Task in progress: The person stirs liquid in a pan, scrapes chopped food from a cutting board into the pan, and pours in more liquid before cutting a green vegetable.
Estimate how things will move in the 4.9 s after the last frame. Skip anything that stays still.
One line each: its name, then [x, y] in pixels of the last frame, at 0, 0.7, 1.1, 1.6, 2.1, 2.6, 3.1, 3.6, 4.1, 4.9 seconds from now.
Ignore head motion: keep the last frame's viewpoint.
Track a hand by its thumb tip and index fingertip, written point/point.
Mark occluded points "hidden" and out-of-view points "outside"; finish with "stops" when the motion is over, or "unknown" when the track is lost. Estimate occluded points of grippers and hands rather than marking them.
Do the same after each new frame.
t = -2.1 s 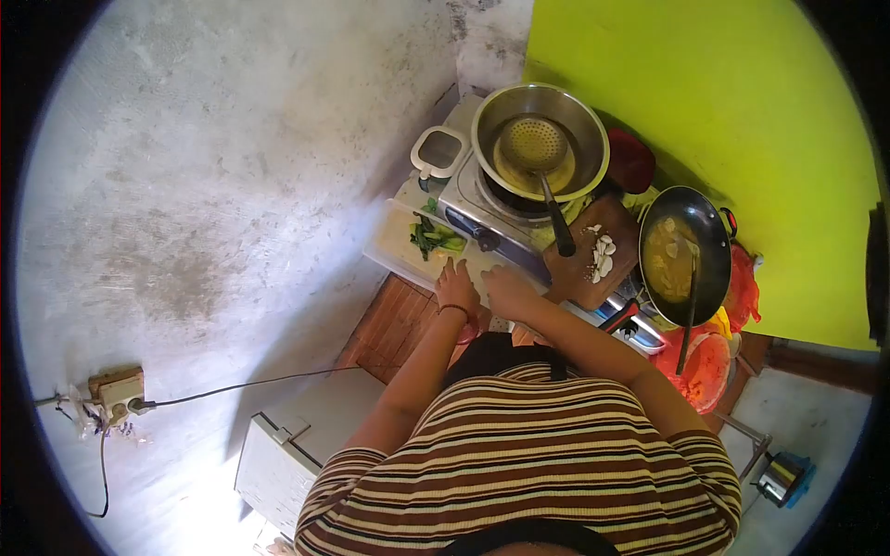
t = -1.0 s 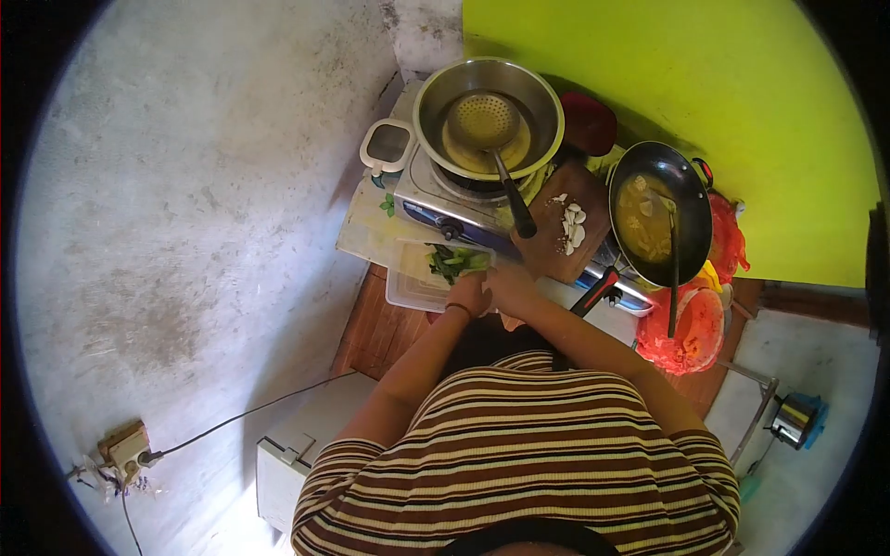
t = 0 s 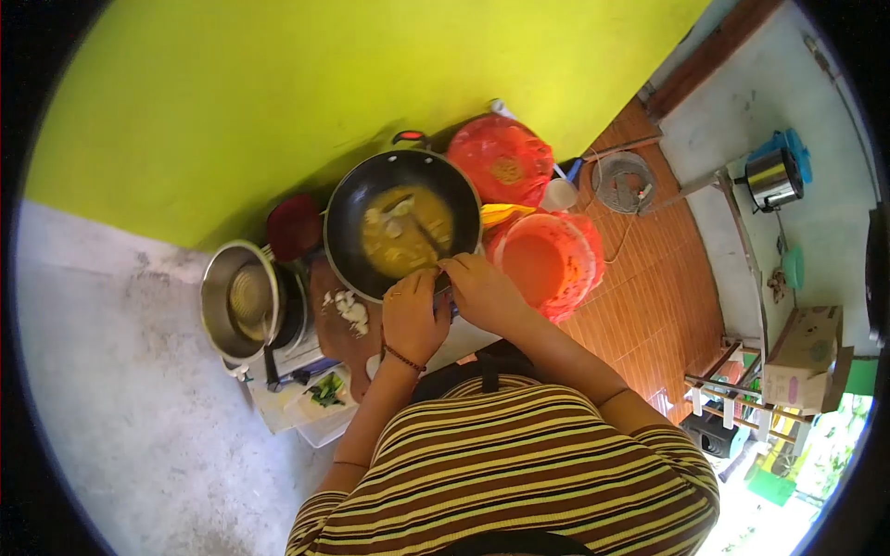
kitchen knife: hidden [594, 227] [587, 239] [589, 240] [565, 178] [332, 347] [338, 381] [343, 381] [351, 379] [341, 376]
wooden cutting board: [346, 317] [346, 317] [346, 317] [346, 317] [346, 317] [346, 317] [345, 318] [345, 316] [343, 316] [318, 325]
pile of sliced garlic: [350, 310] [350, 310] [350, 310] [350, 310] [350, 310] [350, 310] [350, 310] [350, 310] [348, 310] [322, 322]
left hand: [442, 298]/[438, 271] [587, 251]/[586, 228] [607, 248]/[604, 233] [588, 262]/[588, 240] [545, 299]/[547, 275] [366, 384]/[362, 378] [366, 378]/[342, 369] [363, 377]/[338, 365] [360, 376]/[337, 365] [303, 376]/[291, 369]
right hand: [456, 285]/[446, 265] [581, 233]/[575, 234] [586, 254]/[588, 255] [580, 256]/[584, 261] [576, 216]/[586, 205] [366, 380]/[361, 361] [349, 396]/[352, 389] [368, 400]/[371, 387] [376, 397]/[378, 386] [357, 391]/[360, 380]

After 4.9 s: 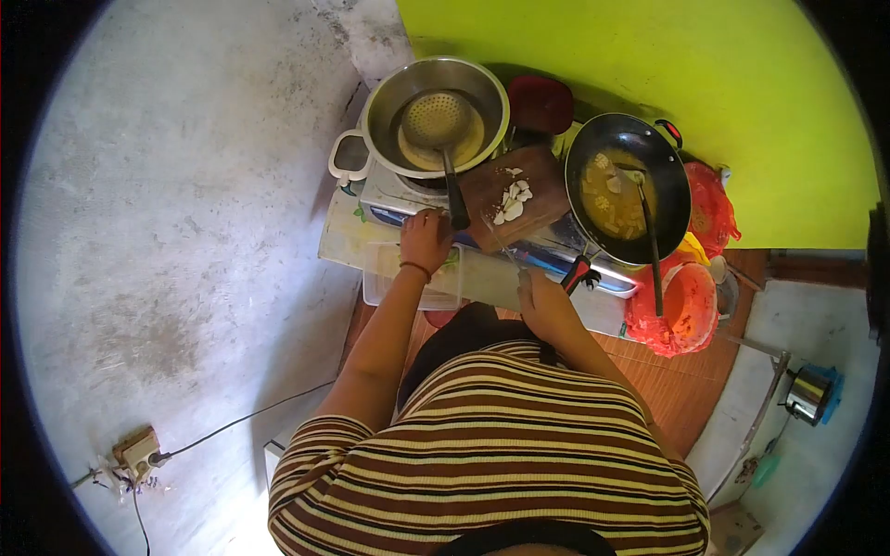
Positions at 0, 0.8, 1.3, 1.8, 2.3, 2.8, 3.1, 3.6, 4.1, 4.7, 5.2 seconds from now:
leafy green vegetable: [448, 257] [448, 257] [448, 257] [448, 257] [421, 257] [417, 256] [420, 260] [429, 284] [422, 277] [411, 269] [407, 276]
kitchen knife: [517, 264] [489, 227] [520, 205] [520, 203] [470, 270] [462, 278] [457, 283] [438, 272] [439, 266] [418, 265] [431, 247]
pile of sliced garlic: [512, 202] [514, 201] [524, 193] stops
left hand: [445, 231]/[439, 216] [480, 240]/[478, 229] [495, 240]/[495, 214] [456, 241]/[453, 229] [432, 275]/[436, 267] [434, 272]/[435, 267] [444, 267]/[444, 261] [434, 277]/[420, 266] [421, 276]/[405, 259] [393, 265]/[397, 250] [383, 264]/[398, 257]
right hand: [523, 290]/[532, 281] [506, 258]/[513, 240] [527, 239]/[536, 225] [517, 234]/[532, 224] [484, 288]/[494, 274] [480, 300]/[492, 287] [476, 305]/[485, 288] [459, 294]/[470, 275] [463, 288]/[468, 269] [424, 273]/[420, 247] [436, 263]/[439, 245]

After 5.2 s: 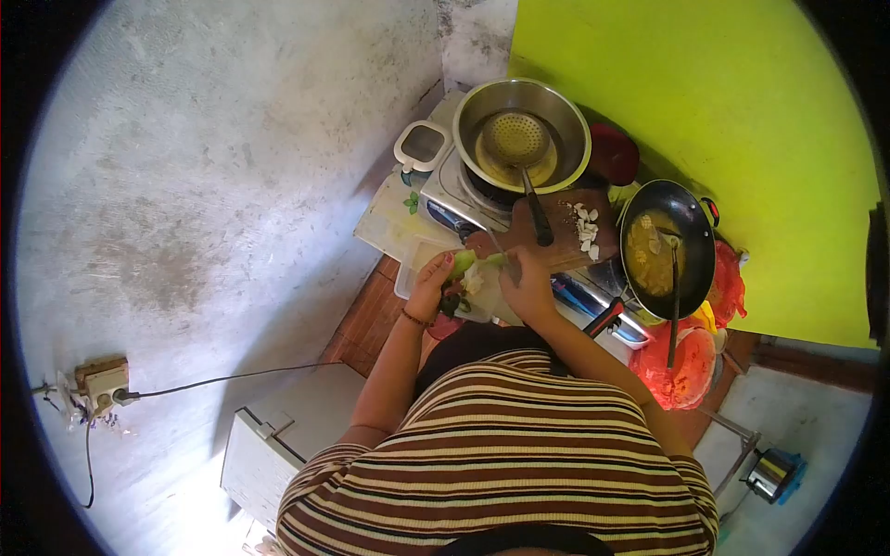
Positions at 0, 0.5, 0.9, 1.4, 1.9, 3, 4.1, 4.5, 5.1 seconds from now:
leafy green vegetable: [462, 277] [462, 272] [473, 289] [478, 270] [483, 272] [462, 274] [556, 265] [558, 228] [562, 218]
kitchen knife: [502, 254] [495, 273] [478, 263] [477, 257] [483, 253] [480, 262] [605, 240] [572, 246] [563, 240]
left hand: [451, 258]/[465, 256] [451, 254]/[463, 246] [465, 261]/[480, 271] [477, 263]/[486, 264] [489, 276]/[493, 273] [471, 277]/[473, 268] [539, 272]/[539, 262] [543, 229]/[543, 217] [545, 222]/[547, 218]
right hand: [502, 271]/[509, 255] [481, 285]/[485, 262] [493, 278]/[493, 249] [494, 276]/[494, 244] [501, 269]/[497, 259] [488, 278]/[494, 267] [586, 265]/[587, 252] [570, 275]/[576, 259] [563, 274]/[572, 236]

